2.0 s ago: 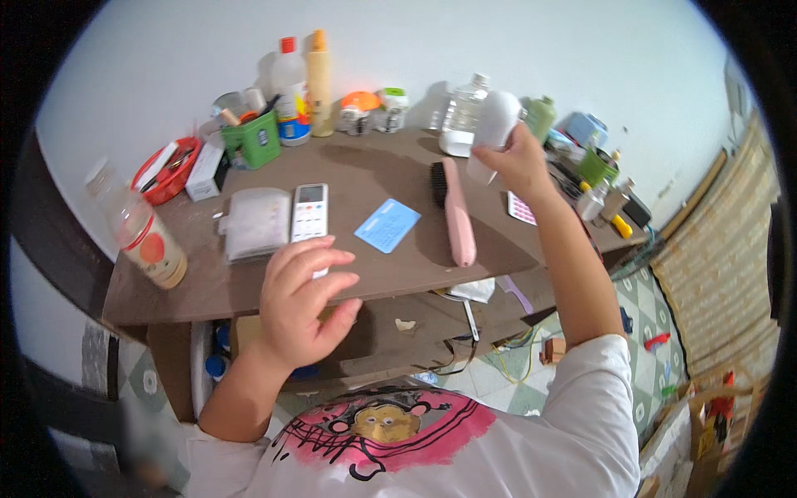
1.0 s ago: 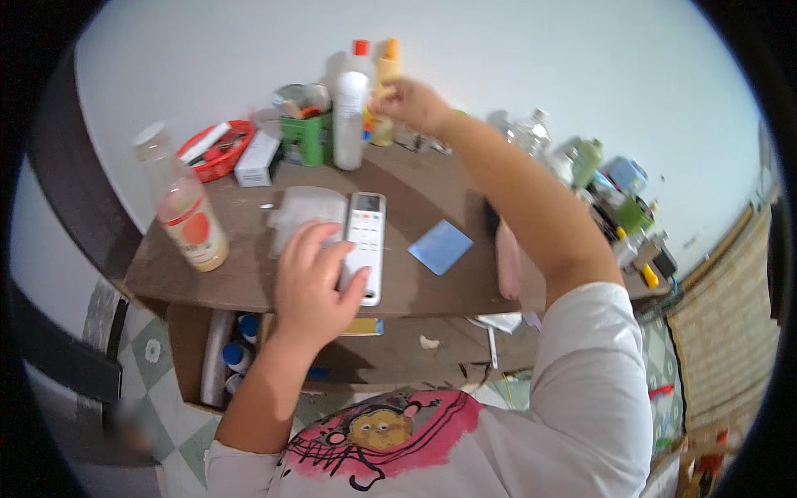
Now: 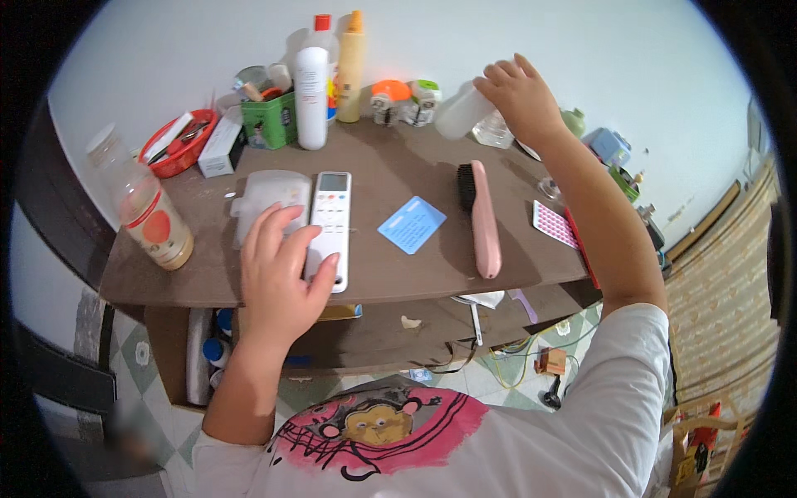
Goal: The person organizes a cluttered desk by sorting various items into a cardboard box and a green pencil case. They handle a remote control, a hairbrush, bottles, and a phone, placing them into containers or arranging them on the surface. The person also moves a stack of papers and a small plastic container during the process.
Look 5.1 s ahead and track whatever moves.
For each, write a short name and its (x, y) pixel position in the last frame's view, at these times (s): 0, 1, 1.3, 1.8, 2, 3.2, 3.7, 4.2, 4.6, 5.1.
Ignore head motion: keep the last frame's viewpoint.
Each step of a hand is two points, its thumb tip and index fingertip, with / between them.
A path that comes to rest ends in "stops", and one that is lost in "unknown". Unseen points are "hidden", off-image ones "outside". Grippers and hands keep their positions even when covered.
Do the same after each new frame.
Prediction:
tall white lotion bottle: (466, 112) (329, 97) (341, 96) stops
small white spray bottle: (612, 222) (612, 222) (612, 222) (612, 222) (612, 222) (612, 222) (607, 203) (473, 137) (273, 136) (271, 124)
left hand: (325, 258)/(314, 232) (329, 258)/(315, 233) (329, 259)/(315, 233) (329, 259)/(315, 233) (331, 259)/(317, 234) (308, 260)/(300, 232) (405, 318)/(402, 295) (351, 263)/(343, 239) (369, 261)/(352, 240) (370, 269)/(357, 242)
right hand: (499, 97)/(481, 82) (365, 87)/(374, 44) (344, 96)/(362, 73) (339, 97)/(360, 72) (349, 115)/(359, 88) (616, 183)/(635, 179) (595, 207)/(613, 211) (473, 142)/(480, 124) (272, 148)/(290, 130) (282, 163)/(277, 160)

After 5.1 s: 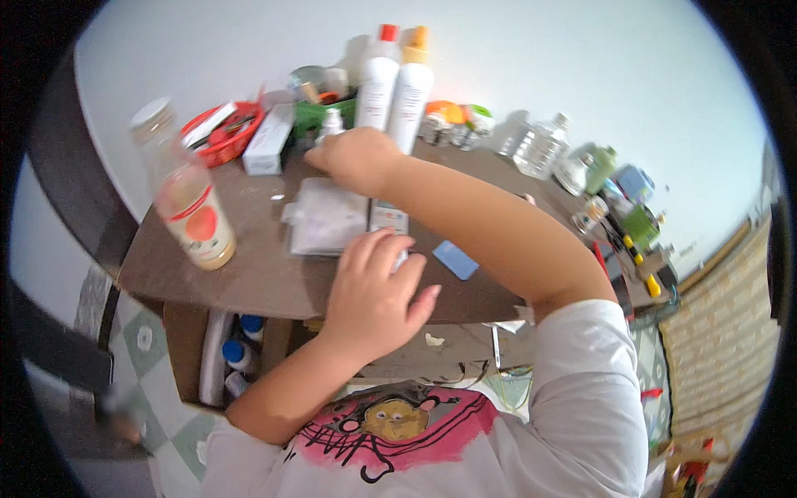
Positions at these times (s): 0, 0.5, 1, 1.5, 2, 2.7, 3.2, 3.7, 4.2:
clear toothpick jar: (589, 214) (589, 214) (583, 219) (497, 173) (451, 190) stops
white light bulb: (574, 173) (574, 173) (574, 173) (574, 173) (574, 173) (574, 173) (558, 161) (555, 158) (539, 161)
left hand: (427, 290)/(418, 263) (417, 289)/(411, 262) (422, 287)/(414, 261) (414, 283)/(405, 261) (411, 280)/(406, 258) (401, 282)/(396, 257) stops
right hand: (336, 170)/(330, 166) (441, 160)/(434, 141) (580, 202)/(586, 199) (500, 165)/(497, 143) (539, 118)/(577, 110) (526, 115)/(557, 116) (565, 144)/(569, 150) (558, 137)/(567, 142) (549, 151)/(557, 144)

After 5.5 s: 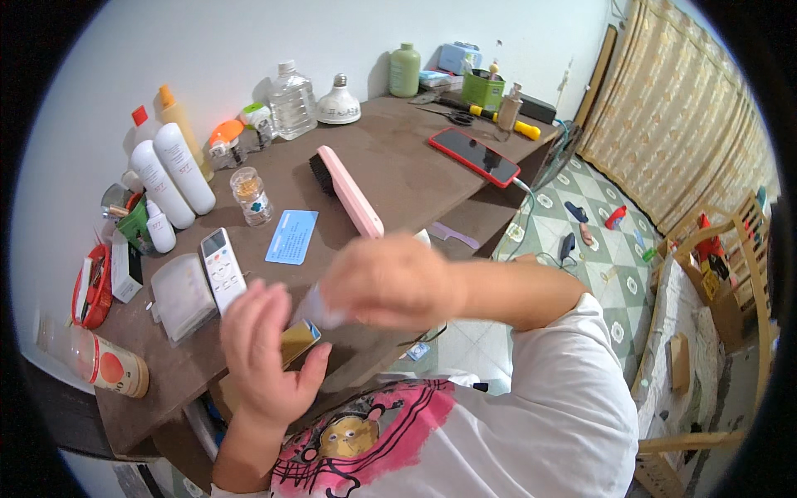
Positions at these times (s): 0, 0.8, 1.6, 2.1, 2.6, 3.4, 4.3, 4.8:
pink pill blister pack: (316, 306) (434, 290) (463, 281) (422, 297) (327, 362) (323, 313) (330, 303) (330, 303)
green hexagonal pen holder: (482, 91) (482, 91) (488, 70) (476, 106) (396, 321) (356, 319) stops
left hand: (313, 340)/(283, 302) (421, 296)/(413, 291) (450, 290)/(443, 287) (405, 314)/(399, 294) (328, 371)/(327, 360) (368, 345)/(328, 315) (329, 326)/(325, 307) (340, 350)/(326, 336)
right hand: (344, 305)/(337, 287) (505, 95)/(501, 87) (496, 74)/(505, 74) (502, 110)/(502, 104) (431, 340)/(434, 328) (378, 335)/(378, 298) (371, 321)/(375, 315) (387, 318)/(387, 308)

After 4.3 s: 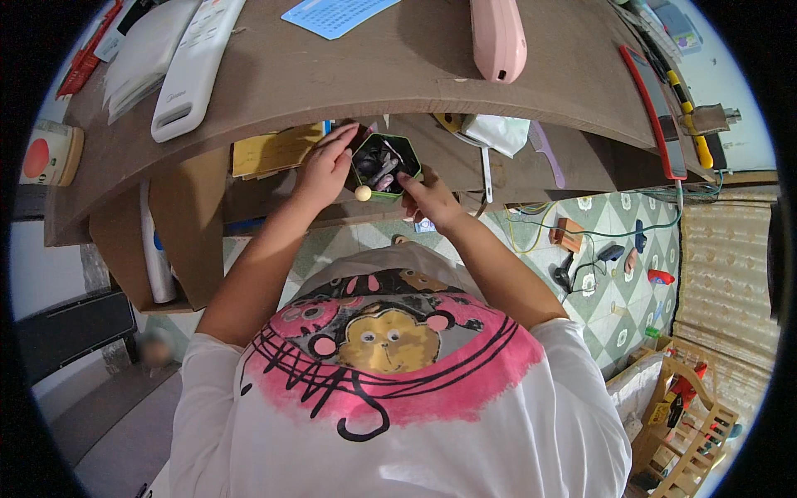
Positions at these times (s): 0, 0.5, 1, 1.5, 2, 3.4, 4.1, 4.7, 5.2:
dark purple oval object: hidden hidden hidden hidden hidden hidden (351, 178) (120, 114) (142, 129)
left hand: (348, 153)/(357, 129) (345, 185)/(341, 161) (359, 168)/(360, 166) (363, 164)/(356, 159) (362, 172)/(359, 164) (357, 178)/(353, 170) (347, 203)/(349, 172) (129, 142)/(108, 120) (154, 159)/(122, 130)
right hand: (400, 176)/(410, 171) (421, 185)/(427, 173) (401, 184)/(418, 173) (393, 184)/(409, 173) (394, 184)/(409, 175) (395, 184)/(405, 176) (397, 184)/(402, 180) (408, 185)/(411, 169) (405, 184)/(404, 177)

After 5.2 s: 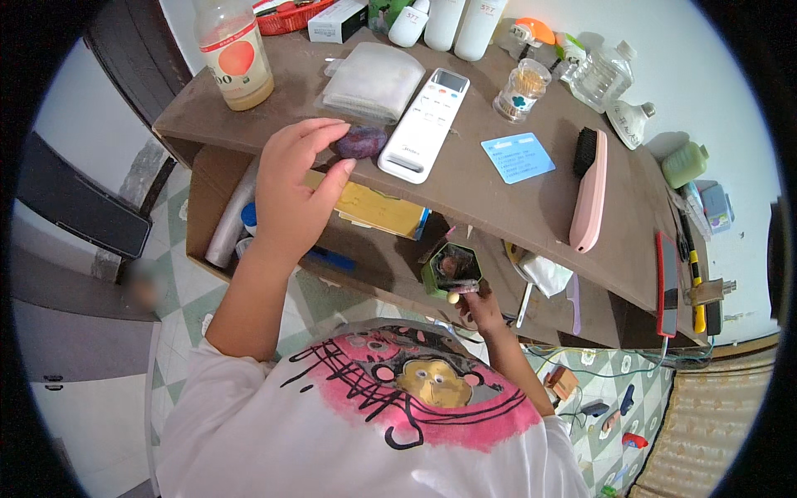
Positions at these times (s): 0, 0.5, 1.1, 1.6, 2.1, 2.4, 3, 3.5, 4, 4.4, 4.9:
pink pill blister pack: (450, 234) (450, 234) (450, 234) (450, 234) (450, 234) (450, 234) (450, 234) (450, 234) (439, 228) (400, 264) (392, 263)
green hexagonal pen holder: (451, 270) (462, 264) (436, 264) (424, 260) (404, 262) (416, 257) (421, 258) (355, 253) (345, 260) (355, 257) (379, 270)
silver pill blister pack: hidden hidden (435, 246) (449, 252) (526, 307) (502, 299) (441, 257) (364, 240) (352, 249) (365, 246) hidden
left hand: (344, 165)/(342, 125) (387, 264)/(393, 242) (390, 213)/(436, 229) (387, 218)/(427, 230) (348, 213)/(402, 221) (359, 217)/(407, 224) (376, 226)/(410, 231) (316, 227)/(355, 223) (302, 237)/(343, 233) (315, 237)/(351, 239) (340, 241)/(383, 247)
right hand: (464, 287)/(463, 282) (470, 290)/(484, 274) (467, 285)/(483, 257) (463, 272)/(467, 259) (535, 330)/(537, 313) (516, 318)/(524, 304) (472, 270)/(471, 254) (482, 271)/(484, 265) (428, 259)/(434, 239) (441, 293)/(434, 280) (437, 274)/(444, 252)

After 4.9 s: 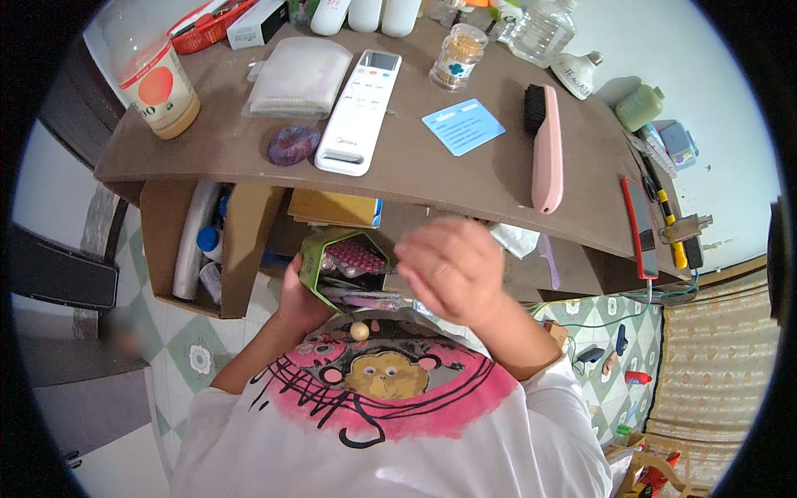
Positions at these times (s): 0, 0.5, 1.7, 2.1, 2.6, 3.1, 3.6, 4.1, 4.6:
clear toothpick jar: (457, 57) (457, 57) (457, 57) (455, 62) (345, 266) (341, 245) (339, 256) (345, 242) (361, 265)
pink pill blister pack: (355, 258) (349, 259) (344, 266) (344, 263) hidden hidden hidden (343, 284) (341, 294)
green hexagonal pen holder: (344, 268) (342, 266) (340, 265) (342, 260) (327, 263) (333, 264) (337, 272) (345, 270) (353, 275)
blue card: (463, 127) (449, 119) (344, 243) (346, 237) (335, 235) hidden hidden hidden hidden
left hand: (298, 247)/(342, 243) (297, 248)/(340, 243) (292, 247)/(340, 242) (290, 244)/(336, 239) (290, 245)/(339, 237) (293, 246)/(343, 243) (300, 251)/(347, 247) (306, 256)/(353, 258) (315, 251)/(362, 241)
right hand: (400, 263)/(402, 240) (404, 147)/(454, 104) (434, 149)/(440, 115) (443, 48)/(468, 14) (349, 291)/(342, 232) (359, 266)/(344, 228) (353, 274)/(337, 240) (339, 262)/(338, 207) (372, 282)/(363, 244)

